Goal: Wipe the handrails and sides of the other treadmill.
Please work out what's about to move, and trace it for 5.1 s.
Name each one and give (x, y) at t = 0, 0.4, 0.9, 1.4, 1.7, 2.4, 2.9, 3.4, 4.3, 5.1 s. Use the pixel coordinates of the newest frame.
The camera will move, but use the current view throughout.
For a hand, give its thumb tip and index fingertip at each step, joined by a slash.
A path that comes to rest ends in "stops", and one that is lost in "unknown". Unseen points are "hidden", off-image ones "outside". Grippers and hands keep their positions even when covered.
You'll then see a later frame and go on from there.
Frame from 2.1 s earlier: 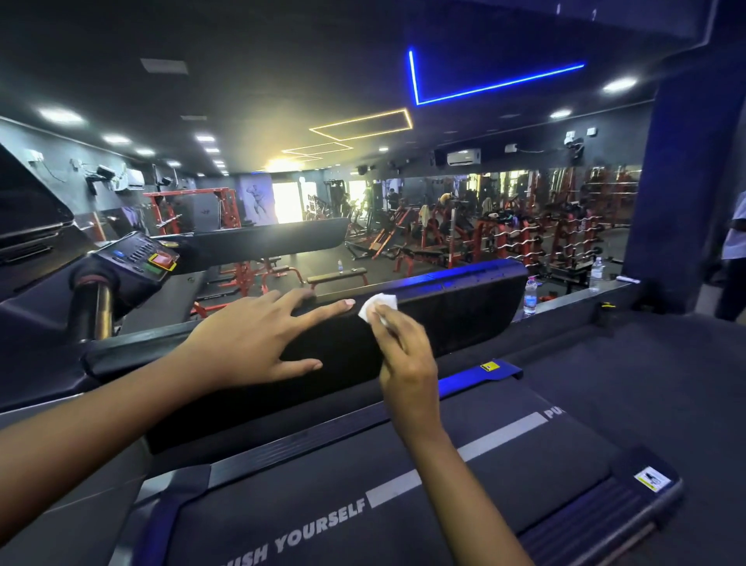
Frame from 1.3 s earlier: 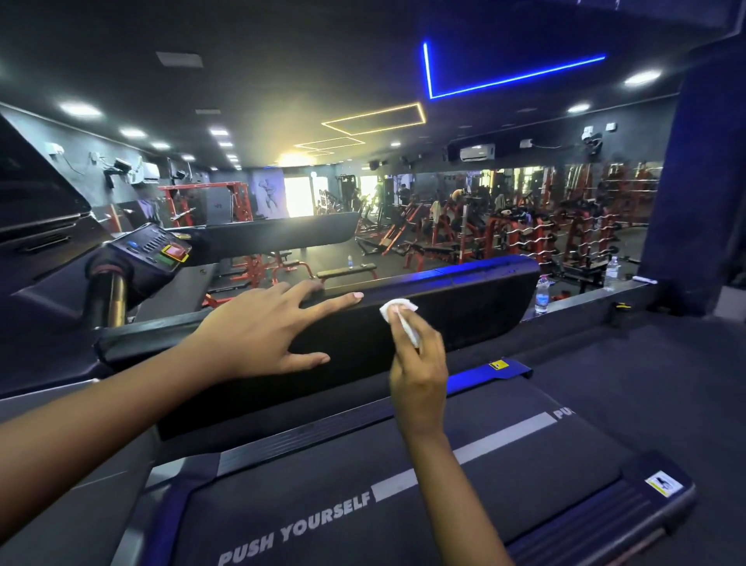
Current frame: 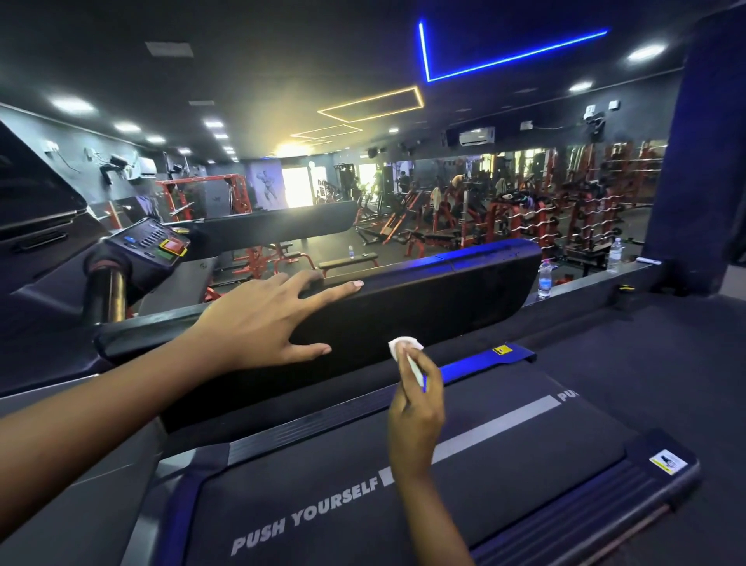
small white wipe: (406, 349) (494, 317) (481, 302) (443, 294) (525, 269) (516, 240) (461, 249) (466, 250) (531, 282) (459, 345)
left hand: (332, 348)/(359, 276) (331, 347)/(358, 278) (395, 329)/(420, 267) (405, 323)/(423, 264) (405, 324)/(422, 264) (406, 323)/(424, 264) (406, 323)/(422, 263) (406, 324)/(424, 262) (447, 315)/(471, 256) (352, 337)/(380, 280)
right hand: (406, 373)/(403, 346) (482, 340)/(494, 312) (479, 326)/(484, 300) (451, 318)/(441, 293) (526, 291)/(528, 264) (537, 267)/(513, 241) (489, 254)/(458, 235) (501, 279)/(462, 259) (526, 304)/(539, 277) (460, 359)/(472, 331)

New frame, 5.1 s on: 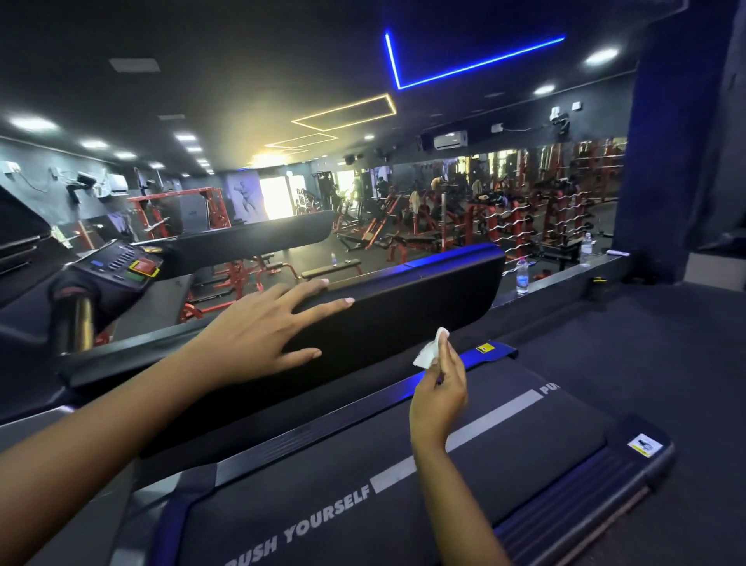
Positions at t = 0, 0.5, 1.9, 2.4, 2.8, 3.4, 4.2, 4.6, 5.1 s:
small white wipe: (432, 349) (346, 380) (195, 452) (203, 460) (405, 362) (515, 258) (507, 287) (496, 298) (484, 249)
left hand: (324, 350)/(349, 292) (267, 369)/(296, 308) (148, 405)/(185, 348) (144, 412)/(184, 351) (267, 391)/(290, 338) (457, 311)/(455, 266) (468, 304)/(475, 260) (483, 294)/(481, 250) (493, 296)/(488, 250)
right hand: (434, 363)/(444, 335) (348, 401)/(354, 366) (201, 470)/(212, 427) (221, 482)/(215, 433) (417, 381)/(412, 346) (527, 277)/(518, 249) (510, 299)/(513, 268) (496, 312)/(503, 282) (488, 272)/(489, 244)

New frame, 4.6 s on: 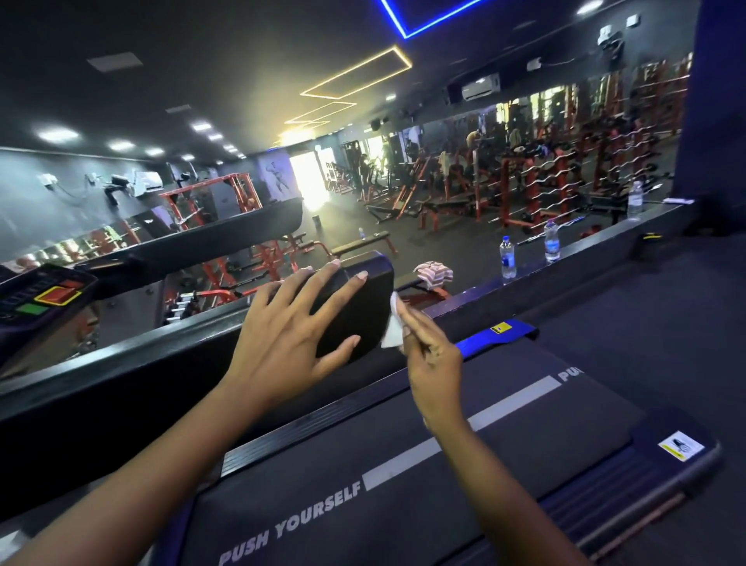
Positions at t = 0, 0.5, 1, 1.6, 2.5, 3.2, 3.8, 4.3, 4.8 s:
small white wipe: (393, 323) (380, 257) (392, 308) (387, 342) (534, 443) (580, 346) (432, 309) (365, 273) (309, 257)
left hand: (354, 328)/(353, 266) (379, 325)/(372, 263) (375, 326)/(367, 263) (374, 327)/(367, 265) (509, 468)/(478, 425) (537, 386)/(515, 385) (431, 340)/(417, 345) (378, 301)/(363, 311) (320, 228)/(293, 256)
right hand: (400, 339)/(394, 304) (390, 286)/(383, 250) (393, 321)/(390, 287) (394, 358)/(387, 322) (535, 437)/(510, 428) (588, 342)/(568, 346) (439, 301)/(425, 311) (372, 267)/(361, 277) (309, 254)/(300, 258)

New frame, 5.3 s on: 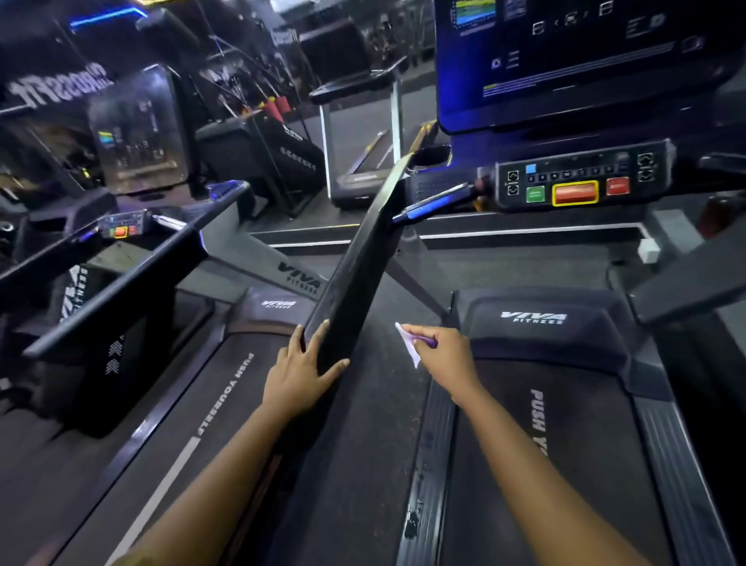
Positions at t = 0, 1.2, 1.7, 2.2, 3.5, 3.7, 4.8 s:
small white wipe: (411, 341) (381, 231) (387, 255) (376, 274) (360, 278) (373, 283) (367, 309)
left hand: (345, 357)/(325, 317) (363, 266)/(348, 243) (363, 267)/(348, 245) (363, 267)/(348, 245) (359, 267)/(346, 249) (353, 274)/(340, 254) (337, 309)/(326, 284)
right hand: (422, 343)/(403, 324) (385, 242)/(380, 228) (391, 265)/(389, 246) (377, 294)/(375, 273) (363, 296)/(361, 275) (378, 296)/(372, 275) (368, 327)/(366, 307)

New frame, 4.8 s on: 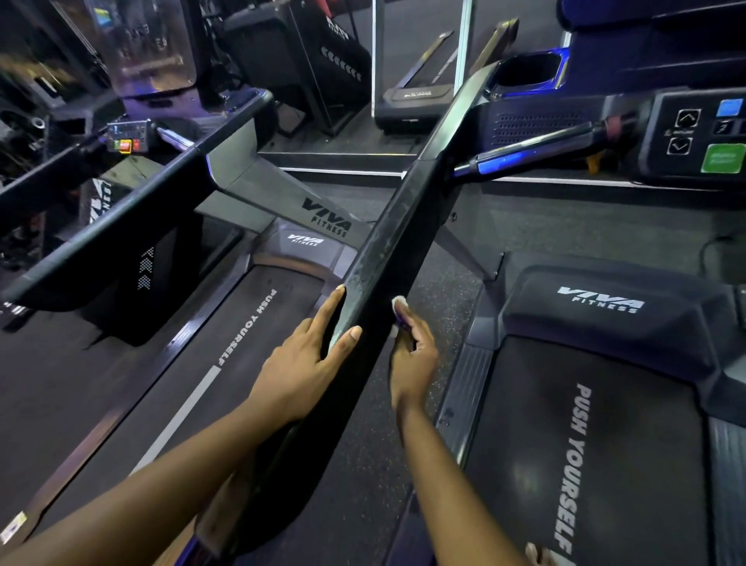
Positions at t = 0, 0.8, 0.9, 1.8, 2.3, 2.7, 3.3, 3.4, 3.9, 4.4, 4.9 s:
small white wipe: (400, 307) (367, 325) (367, 333) (309, 369) (303, 371) (377, 355) (330, 431) (356, 389) (325, 433) (358, 398) (354, 416)
left hand: (353, 333)/(342, 281) (348, 328)/(341, 279) (354, 326)/(338, 279) (276, 421)/(281, 364) (274, 422)/(281, 363) (273, 425)/(282, 364) (276, 414)/(280, 364) (276, 410)/(278, 362) (273, 428)/(284, 363) (275, 429)/(284, 362) (275, 416)/(278, 368)
right hand: (399, 332)/(399, 304) (365, 356)/(362, 324) (381, 343)/(368, 317) (330, 392)/(302, 376) (316, 406)/(297, 379) (381, 372)/(374, 338) (345, 448)/(338, 409) (361, 413)/(358, 376) (343, 450)/(338, 414) (357, 422)/(359, 392) (354, 434)/(350, 404)

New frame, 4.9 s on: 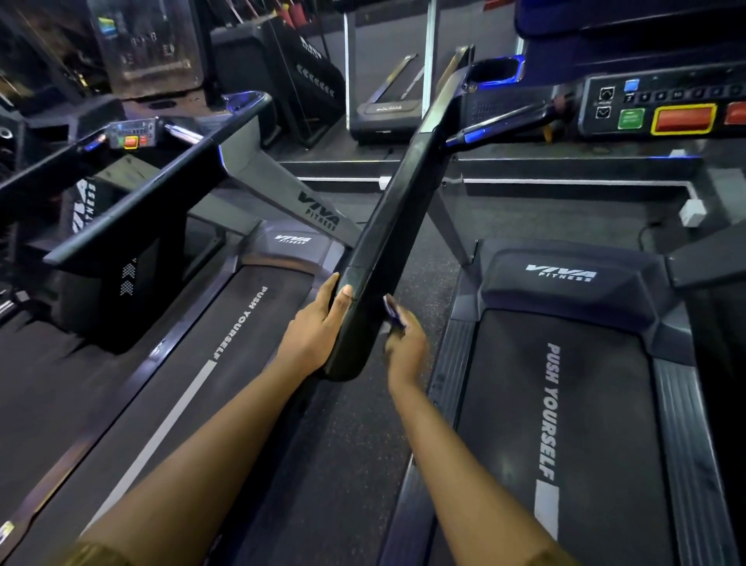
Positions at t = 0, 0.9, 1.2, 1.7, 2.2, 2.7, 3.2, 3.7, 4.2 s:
small white wipe: (390, 309) (361, 328) (361, 347) (344, 370) (358, 383) (339, 378) (340, 366) (361, 392) (496, 445)
left hand: (347, 284)/(336, 268) (341, 281)/(338, 268) (346, 284)/(339, 264) (344, 313)/(342, 286) (334, 316)/(341, 284) (338, 310)/(342, 285) (342, 311)/(341, 286) (333, 352)/(329, 309) (450, 449)/(458, 399)
right hand: (392, 323)/(387, 301) (368, 352)/(364, 317) (372, 365)/(365, 328) (349, 397)/(345, 357) (359, 388)/(362, 363) (351, 395)/(346, 357) (345, 382)/(343, 347) (371, 403)/(357, 367) (509, 454)/(496, 422)

